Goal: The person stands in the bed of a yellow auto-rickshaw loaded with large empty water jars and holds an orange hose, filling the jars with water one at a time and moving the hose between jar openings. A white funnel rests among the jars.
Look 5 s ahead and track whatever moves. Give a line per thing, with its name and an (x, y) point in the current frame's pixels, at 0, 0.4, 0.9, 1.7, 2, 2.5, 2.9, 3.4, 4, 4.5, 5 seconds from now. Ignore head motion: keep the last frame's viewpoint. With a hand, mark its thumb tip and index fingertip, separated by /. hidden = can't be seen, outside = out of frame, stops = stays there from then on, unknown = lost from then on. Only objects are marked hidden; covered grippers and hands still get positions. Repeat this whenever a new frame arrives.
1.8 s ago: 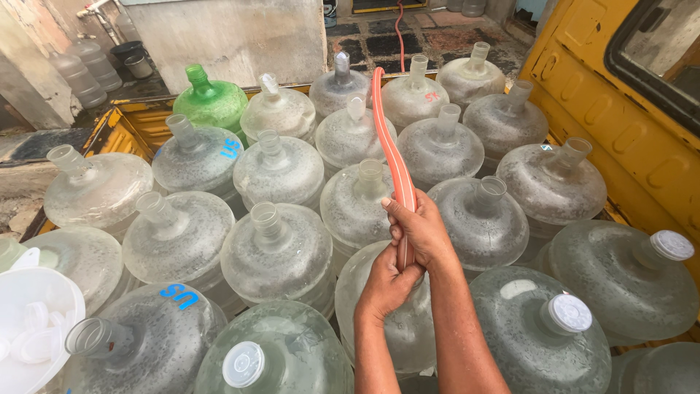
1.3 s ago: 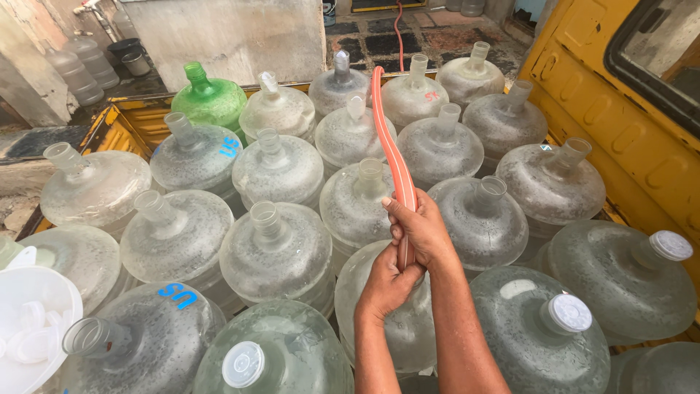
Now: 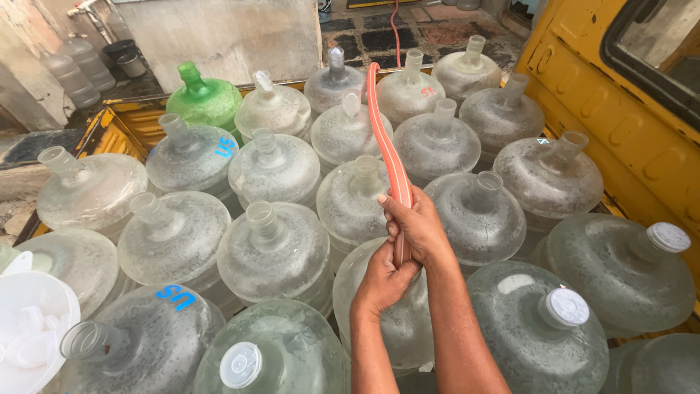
left hand: (418, 260)/(419, 240) (418, 260)/(418, 241) (416, 259)/(417, 242) (417, 259)/(416, 242) (416, 260)/(417, 243) (418, 261)/(417, 246) (417, 259)/(416, 245) (422, 258)/(414, 246) (421, 254)/(414, 253) stops
right hand: (380, 198)/(389, 194) (380, 197)/(389, 195) (379, 197)/(388, 196) (378, 197)/(386, 195) (379, 197)/(387, 194) (382, 196)/(389, 195) (385, 192)/(393, 192) (389, 191)/(396, 191) (388, 193)/(392, 192) (385, 195)/(388, 192) (391, 186)/(390, 193)

